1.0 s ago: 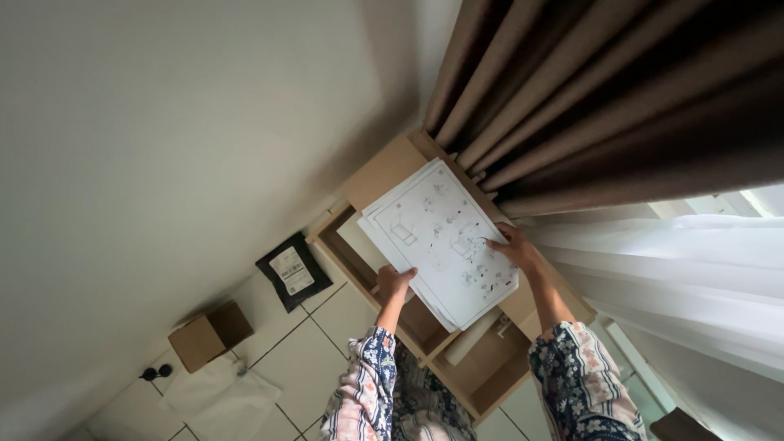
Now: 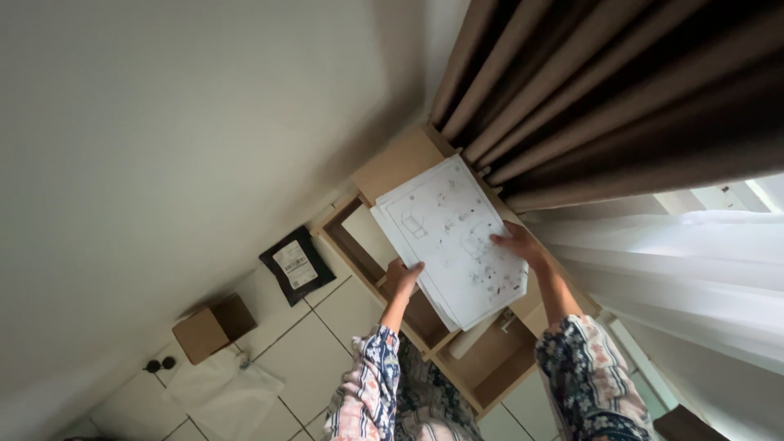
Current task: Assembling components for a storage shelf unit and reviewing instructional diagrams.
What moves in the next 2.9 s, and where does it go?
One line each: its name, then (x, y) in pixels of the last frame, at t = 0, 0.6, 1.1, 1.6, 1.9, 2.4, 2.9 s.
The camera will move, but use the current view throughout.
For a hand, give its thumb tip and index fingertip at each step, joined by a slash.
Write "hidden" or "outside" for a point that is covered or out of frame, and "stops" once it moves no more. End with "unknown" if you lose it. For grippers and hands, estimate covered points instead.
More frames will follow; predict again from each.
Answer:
stack of white instruction sheets: (451, 241) (481, 223) (486, 213) (484, 224) (472, 230) (462, 232) (455, 235)
flat brown cardboard hardware box: hidden (411, 237) (414, 234) (413, 243) (401, 258) (396, 259) (393, 258)
left hand: (424, 261)/(416, 265) (454, 248)/(450, 255) (462, 243)/(458, 242) (456, 258)/(450, 260) (447, 268)/(440, 266) (436, 267)/(424, 264) (435, 273)/(417, 265)
right hand: (489, 237)/(492, 225) (524, 214)/(524, 202) (530, 201)/(528, 189) (527, 217)/(525, 213) (512, 227)/(513, 223) (502, 229)/(507, 222) (493, 228)/(502, 212)

